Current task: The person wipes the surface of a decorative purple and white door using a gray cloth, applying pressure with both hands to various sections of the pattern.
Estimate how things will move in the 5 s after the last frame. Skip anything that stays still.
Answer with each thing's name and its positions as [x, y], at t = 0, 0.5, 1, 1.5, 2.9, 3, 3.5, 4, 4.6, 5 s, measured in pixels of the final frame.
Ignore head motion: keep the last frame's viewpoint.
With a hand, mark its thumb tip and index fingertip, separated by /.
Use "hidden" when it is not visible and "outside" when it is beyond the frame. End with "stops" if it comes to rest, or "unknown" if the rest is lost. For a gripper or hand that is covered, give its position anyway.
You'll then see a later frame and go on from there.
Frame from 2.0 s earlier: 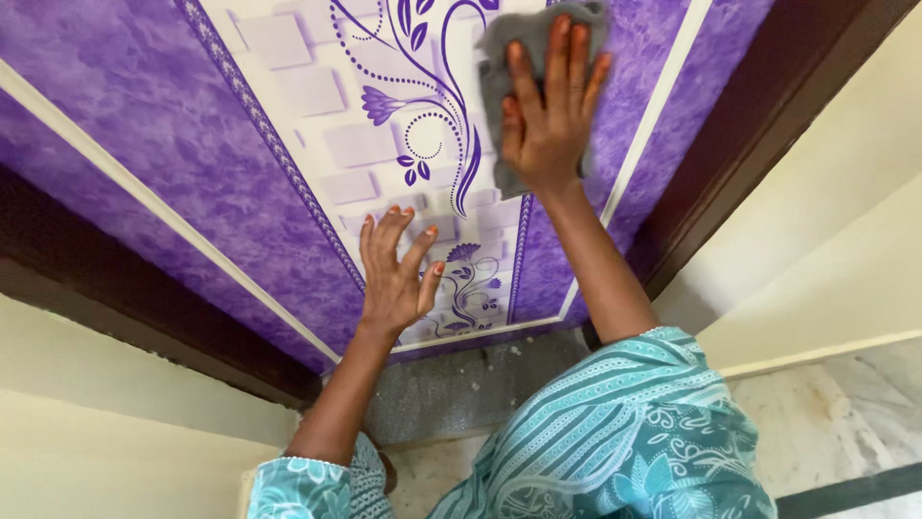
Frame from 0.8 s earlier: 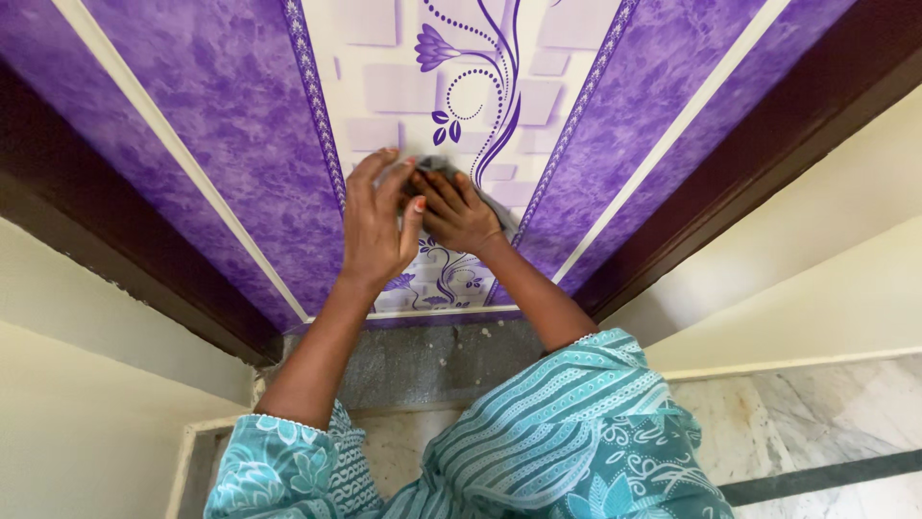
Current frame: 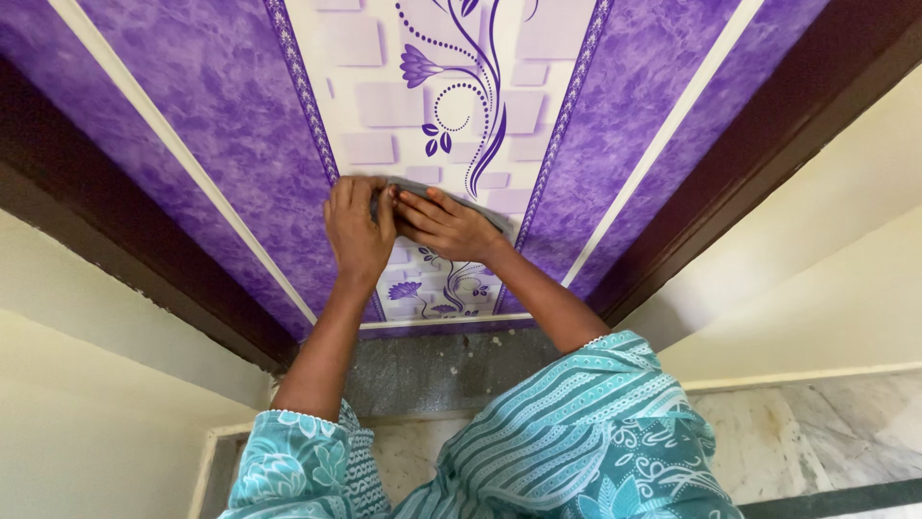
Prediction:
gray cleaning cloth: [425, 205] [406, 192] [409, 168] [417, 156] [450, 238] [451, 247] [452, 248] [435, 148] [286, 181] [297, 251]
left hand: [387, 191]/[381, 186] [341, 172]/[338, 173] [378, 177]/[339, 147] [394, 184]/[390, 137] [443, 271]/[450, 242] [444, 284]/[452, 252] [462, 287]/[448, 247] [464, 165]/[430, 117] [332, 200]/[267, 160] [328, 267]/[306, 235]
right hand: [415, 232]/[396, 218] [433, 188]/[424, 179] [453, 159]/[437, 132] [464, 155]/[438, 125] [452, 263]/[452, 228] [457, 275]/[449, 241] [469, 279]/[453, 243] [471, 210]/[464, 165] [485, 271]/[471, 243] [501, 275]/[485, 254]

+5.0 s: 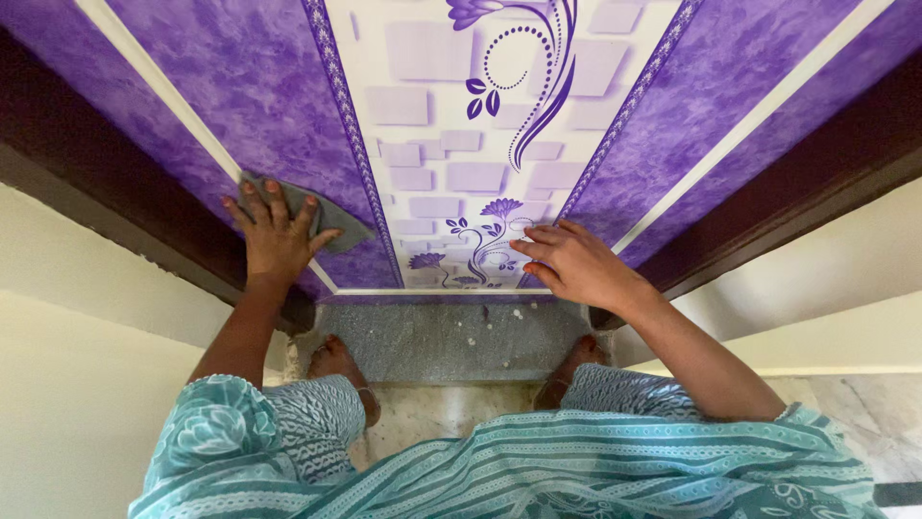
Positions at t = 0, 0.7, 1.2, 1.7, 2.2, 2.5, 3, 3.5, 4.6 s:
gray cleaning cloth: [303, 215] [412, 201] [438, 147] [452, 190] [459, 256] [466, 252] [510, 187] [576, 157] [516, 269]
left hand: [336, 234]/[313, 199] [434, 233]/[445, 195] [459, 179]/[439, 124] [456, 215]/[450, 173] [441, 295]/[454, 253] [450, 293]/[461, 246] [499, 219]/[506, 172] [492, 207]/[527, 153] [453, 199]/[445, 138]
right hand: [528, 270]/[512, 243] [469, 275]/[453, 243] [452, 222]/[442, 176] [472, 238]/[453, 196] [493, 306]/[462, 275] [493, 308]/[467, 275] [502, 236]/[517, 179] [550, 168]/[603, 124] [547, 284]/[494, 276]

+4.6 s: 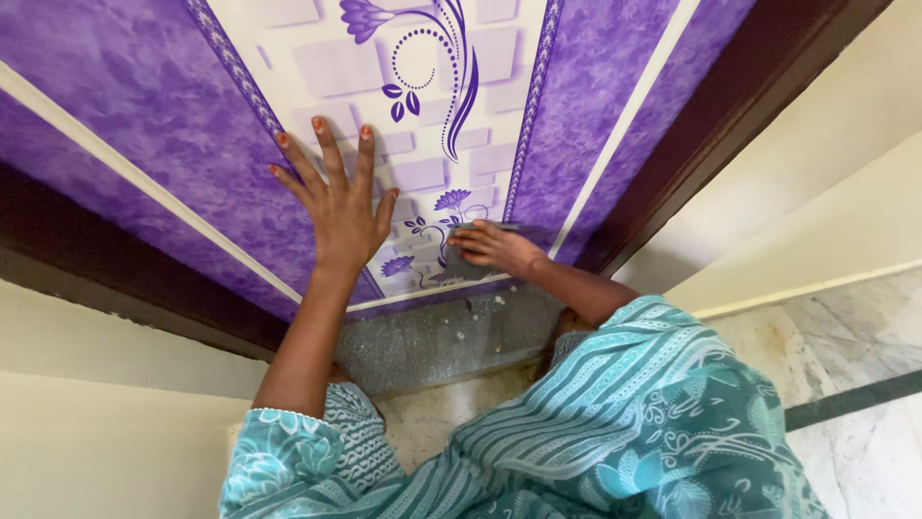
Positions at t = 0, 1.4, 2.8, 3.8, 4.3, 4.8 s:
gray cleaning cloth: [481, 245] [423, 206] [459, 289] [462, 283] [457, 256] [460, 255]
left hand: [395, 189]/[366, 132] [395, 179]/[396, 184] [450, 222]/[467, 239] [446, 226]/[437, 235] [403, 202]/[494, 243] [406, 213]/[475, 263]
right hand: [513, 251]/[462, 257] [424, 227]/[418, 164] [460, 179]/[420, 155] [438, 214]/[425, 191] [434, 243]/[439, 329] [435, 246]/[451, 314]

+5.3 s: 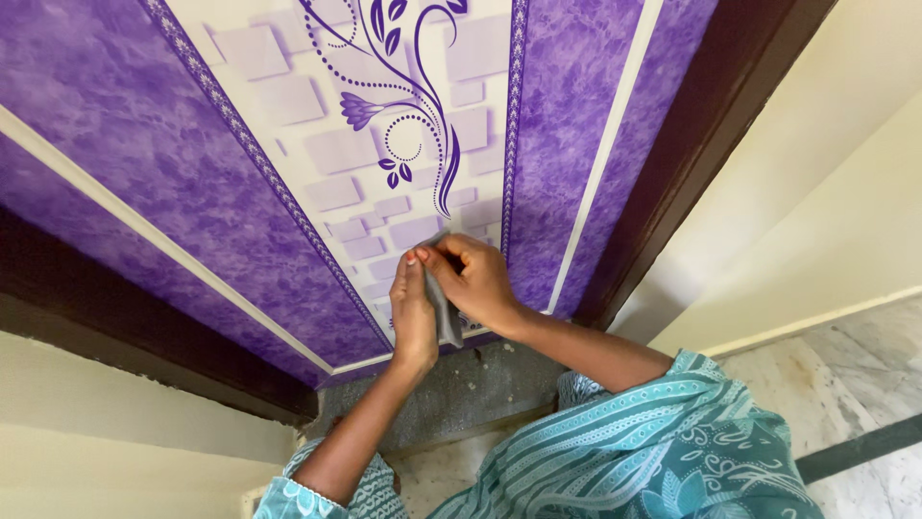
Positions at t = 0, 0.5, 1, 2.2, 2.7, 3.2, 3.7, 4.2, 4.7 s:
gray cleaning cloth: [441, 300] [466, 300] [467, 288] [383, 247] [410, 240] [393, 281] [396, 281] [431, 267] [442, 316]
left hand: [411, 260]/[434, 254] [513, 311]/[478, 269] [505, 283]/[469, 267] [347, 241]/[363, 238] [376, 236]/[386, 236] [378, 284]/[369, 270] [390, 285]/[386, 265] [390, 251]/[416, 264] [364, 254]/[437, 282]
right hand: [425, 257]/[426, 257] [451, 230]/[453, 209] [461, 222]/[436, 236] [363, 319]/[376, 290] [374, 296]/[392, 289] [408, 236]/[392, 234] [395, 262]/[402, 278] [427, 228]/[419, 238] [414, 281]/[392, 277]

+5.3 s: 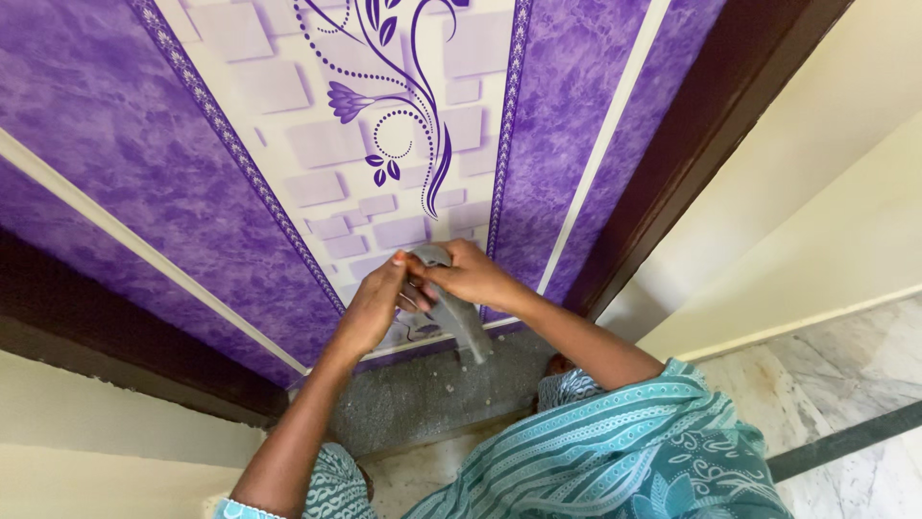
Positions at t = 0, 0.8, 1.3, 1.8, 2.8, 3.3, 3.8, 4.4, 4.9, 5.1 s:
gray cleaning cloth: [452, 300] [426, 249] [398, 214] [389, 175] [409, 223] [350, 190] [348, 224] [432, 262] [499, 190] [502, 164]
left hand: [405, 257]/[429, 282] [374, 243]/[369, 240] [365, 231]/[343, 211] [412, 222]/[402, 184] [417, 265]/[408, 229] [361, 226]/[342, 181] [364, 265]/[334, 226] [447, 300]/[423, 260] [499, 229]/[504, 186] [500, 202]/[504, 156]
right hand: [410, 269]/[413, 276] [469, 223]/[471, 212] [432, 195]/[444, 165] [412, 207]/[401, 163] [421, 254]/[414, 215] [368, 223]/[351, 171] [359, 259]/[338, 217] [440, 297]/[424, 262] [501, 228]/[511, 178] [497, 196]/[521, 137]

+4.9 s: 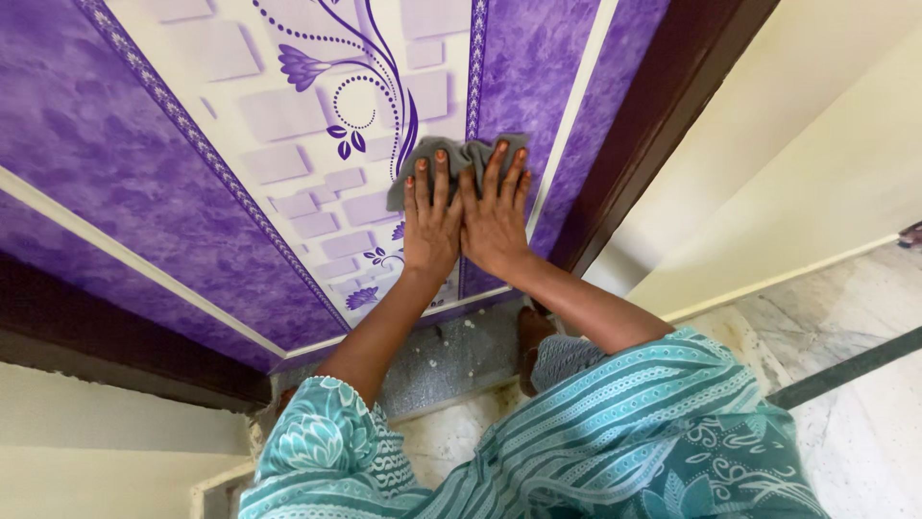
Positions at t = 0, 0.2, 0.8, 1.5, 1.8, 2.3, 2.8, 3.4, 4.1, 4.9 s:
gray cleaning cloth: [458, 173] [458, 146] outside outside [336, 60] [374, 203] [359, 59] [470, 66] [329, 41] [166, 167]
left hand: [462, 214]/[463, 169] [459, 187]/[458, 137] outside [339, 18]/outside [343, 94]/[323, 44] [372, 232]/[372, 197] [369, 91]/[351, 32] [480, 93]/[482, 37] [335, 76]/[317, 16] [185, 192]/[143, 153]
right hand: [463, 213]/[470, 160] [456, 181]/[476, 116] outside [361, 6]/outside [352, 81]/[344, 18] [386, 223]/[381, 185] [377, 85]/[374, 13] [484, 82]/[511, 23] [340, 60]/outside [179, 192]/[146, 137]

